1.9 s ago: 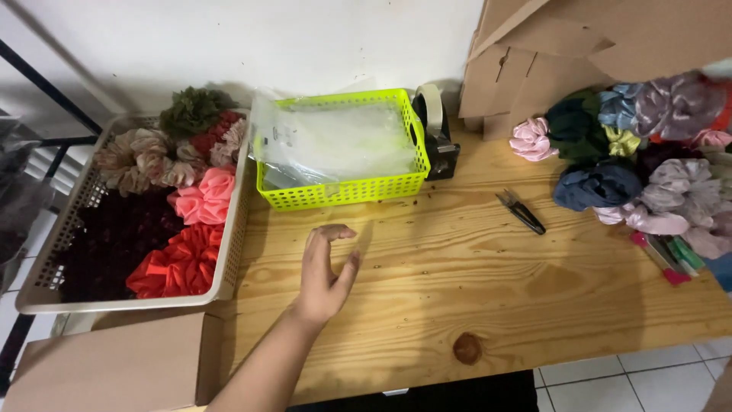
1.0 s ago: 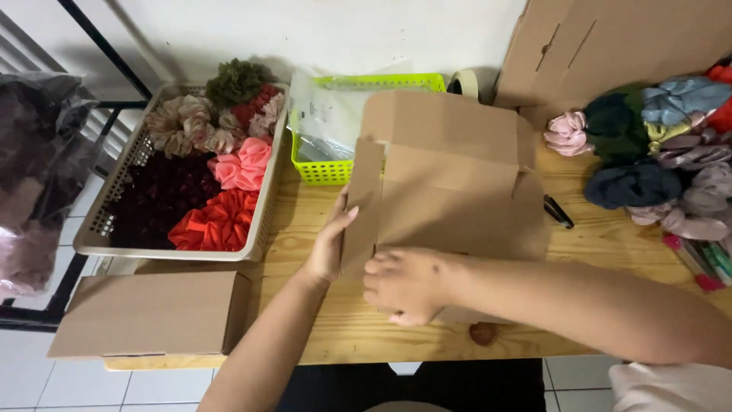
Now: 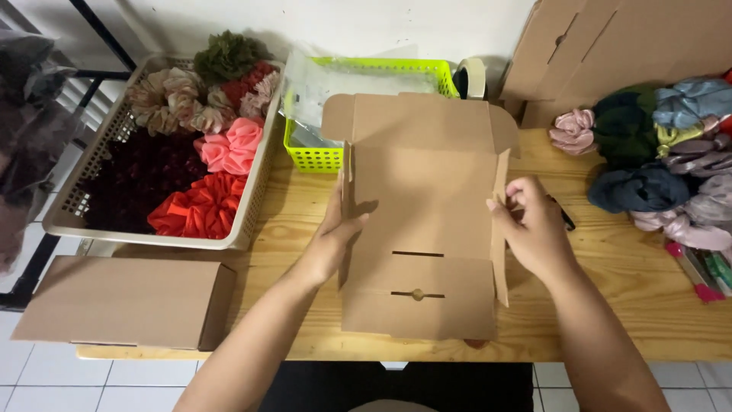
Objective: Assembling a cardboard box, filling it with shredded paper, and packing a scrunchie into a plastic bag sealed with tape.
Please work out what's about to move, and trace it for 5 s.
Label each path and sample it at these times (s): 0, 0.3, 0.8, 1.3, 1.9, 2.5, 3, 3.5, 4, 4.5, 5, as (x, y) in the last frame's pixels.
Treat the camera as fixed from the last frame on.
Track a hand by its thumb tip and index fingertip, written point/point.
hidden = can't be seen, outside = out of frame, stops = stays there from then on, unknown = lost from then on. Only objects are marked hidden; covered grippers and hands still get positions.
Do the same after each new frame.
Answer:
brown cardboard mailer box: (421, 215) (420, 214) (420, 214) (417, 209) (430, 217) (425, 220) (416, 235) (416, 254) (416, 259) (418, 260) (417, 249)
left hand: (364, 217)/(341, 171) (351, 210)/(329, 178) (363, 216)/(336, 164) (358, 217)/(333, 166) (353, 202)/(357, 191) (345, 200)/(347, 188) (349, 196)/(352, 203) (350, 208)/(348, 214) (364, 243)/(356, 215) (330, 350)/(372, 240) (370, 281)/(377, 232)
right hand: (495, 204)/(513, 193) (503, 206)/(520, 193) (491, 202)/(502, 181) (492, 215)/(506, 152) (514, 185)/(523, 166) (527, 182)/(529, 167) (474, 217)/(462, 187) (521, 344)/(465, 231) (476, 309)/(482, 277) (475, 299)/(484, 275) (471, 290)/(470, 253)

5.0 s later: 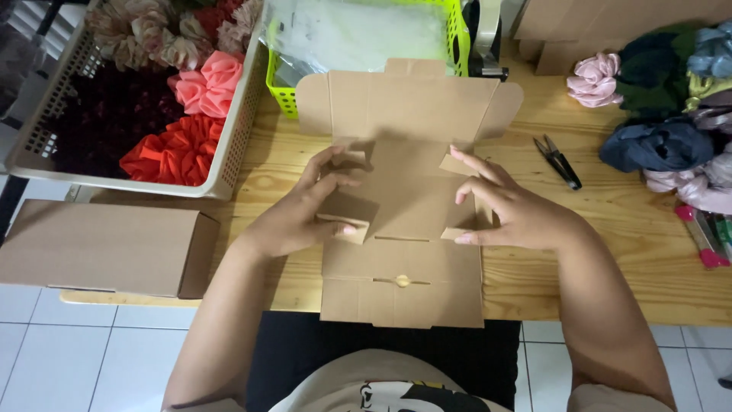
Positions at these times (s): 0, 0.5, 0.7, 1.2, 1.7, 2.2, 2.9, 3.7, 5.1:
brown cardboard mailer box: (405, 200) (405, 194) (404, 197) (407, 197) (406, 196) (406, 191) (407, 194) (408, 194) (410, 163)
left hand: (353, 233)/(363, 181) (358, 227)/(355, 199) (353, 234)/(350, 196) (349, 237)/(343, 219) (346, 234)/(353, 229) (328, 347)/(354, 228) (327, 341)/(337, 209) (313, 279)/(351, 230) (373, 239)/(342, 226)
right hand: (460, 245)/(462, 207) (451, 237)/(465, 204) (461, 271)/(465, 208) (459, 239)/(473, 230) (450, 262)/(459, 232) (484, 336)/(462, 226) (484, 328)/(459, 216) (481, 329)/(455, 217) (455, 240)/(472, 227)

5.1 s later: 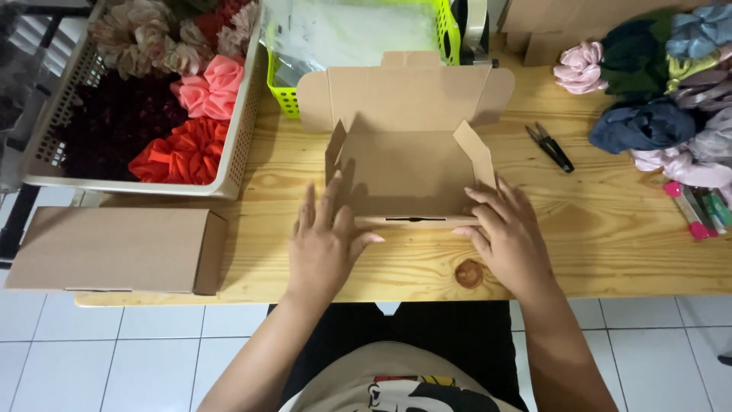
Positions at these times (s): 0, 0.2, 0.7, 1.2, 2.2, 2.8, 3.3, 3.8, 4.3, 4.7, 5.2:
large burgundy ruffled scrunchie: (120, 124) (120, 124) (120, 124) (120, 124) (134, 111) (103, 97) outside (292, 98) (429, 130) (431, 132) (401, 191)
left hand: (378, 229)/(347, 218) (374, 228)/(369, 220) (382, 229)/(379, 228) (387, 232)/(382, 221) (148, 164)/(130, 153) (78, 85)/(92, 108) outside (238, 135)/(266, 82) (335, 87)/(369, 67) (335, 150)/(329, 139) (329, 211)/(333, 187)
right hand: (457, 227)/(472, 214) (438, 232)/(447, 217) (416, 238)/(433, 220) (421, 239)/(430, 220) (403, 245)/(423, 244) (405, 244)/(424, 249) (404, 243)/(423, 245) (472, 204)/(447, 128) (436, 122)/(451, 64) (474, 153)/(495, 75) (463, 212)/(461, 179)

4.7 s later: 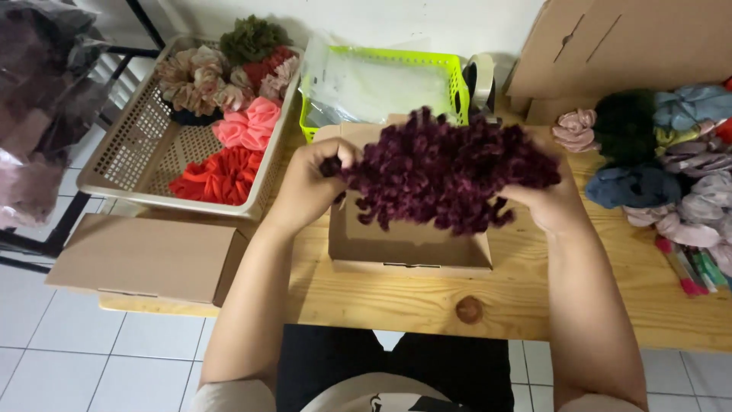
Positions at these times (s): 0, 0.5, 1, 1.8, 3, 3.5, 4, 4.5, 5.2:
large burgundy ruffled scrunchie: (440, 172) (410, 220) (419, 223) (428, 211) (417, 233) (416, 228) (409, 232) stops
left hand: (355, 181)/(351, 171) (345, 234)/(350, 213) (392, 240)/(408, 184) (382, 224)/(392, 176) (417, 230)/(416, 202) (410, 236)/(417, 196) (369, 224)/(389, 237) (421, 240)/(413, 205) (419, 211)/(414, 204)
right hand: (478, 193)/(498, 128) (466, 247)/(465, 216) (461, 244)/(445, 203) (483, 227)/(453, 203) (420, 225)/(420, 205) (425, 226)/(416, 195) (449, 241)/(413, 242) (414, 225)/(413, 211) (410, 260)/(417, 209)

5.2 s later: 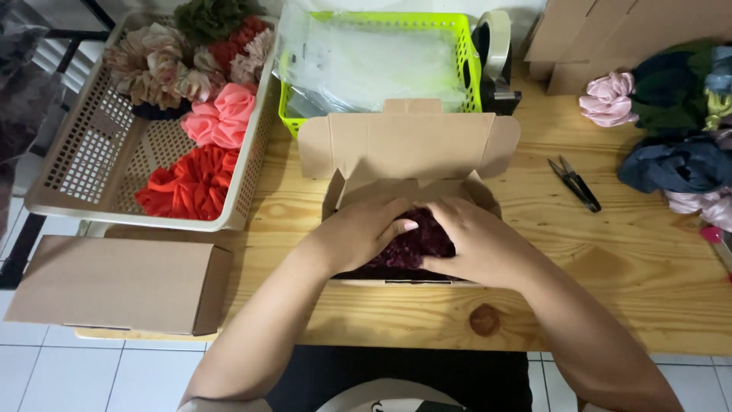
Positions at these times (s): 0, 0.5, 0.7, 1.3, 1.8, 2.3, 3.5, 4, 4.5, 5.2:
brown cardboard mailer box: (409, 192) (409, 192) (409, 192) (409, 192) (414, 205) (416, 208) (428, 219) (428, 220) (432, 229) (439, 219)
large burgundy ruffled scrunchie: (412, 245) (422, 240) (414, 245) (427, 257) stops
left hand: (424, 218)/(418, 204) (414, 283)/(419, 198) (403, 332)/(411, 212) (351, 215)/(342, 168) (353, 320)/(328, 184) (355, 304)/(352, 199) (358, 308)/(343, 211) (359, 308)/(344, 213) (365, 296)/(339, 201) (385, 290)/(341, 195)
right hand: (414, 271)/(421, 208) (442, 301)/(421, 194) (446, 341)/(420, 216) (490, 226)/(486, 151) (495, 326)/(491, 190) (476, 310)/(485, 203) (499, 203)/(515, 165) (489, 214)/(503, 176) (539, 204)/(524, 208) (550, 186)/(537, 200)

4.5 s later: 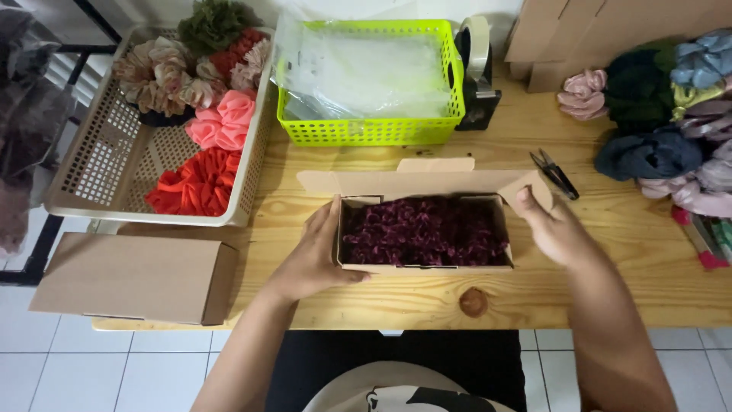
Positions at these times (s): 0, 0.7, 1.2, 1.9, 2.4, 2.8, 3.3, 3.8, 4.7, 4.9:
brown cardboard mailer box: (423, 220) (429, 209) (424, 223) (428, 220) (431, 196) (427, 211) (424, 223) (425, 224) (421, 225) (419, 228)
left hand: (363, 284)/(336, 196) (381, 277)/(337, 190) (369, 276)/(301, 188) (373, 252)/(331, 179) (386, 227)/(335, 163) (384, 239)/(333, 166) (330, 212)/(332, 185) (330, 227)/(342, 222) (361, 251)/(383, 225) (401, 275)/(398, 214)
right hand: (522, 194)/(509, 198) (526, 174)/(518, 189) (492, 233)/(491, 184) (515, 204)/(490, 179) (541, 146)/(526, 153) (534, 183)/(506, 161) (518, 209)/(493, 174) (535, 229)/(485, 194) (440, 272)/(443, 207) (437, 276)/(433, 203)

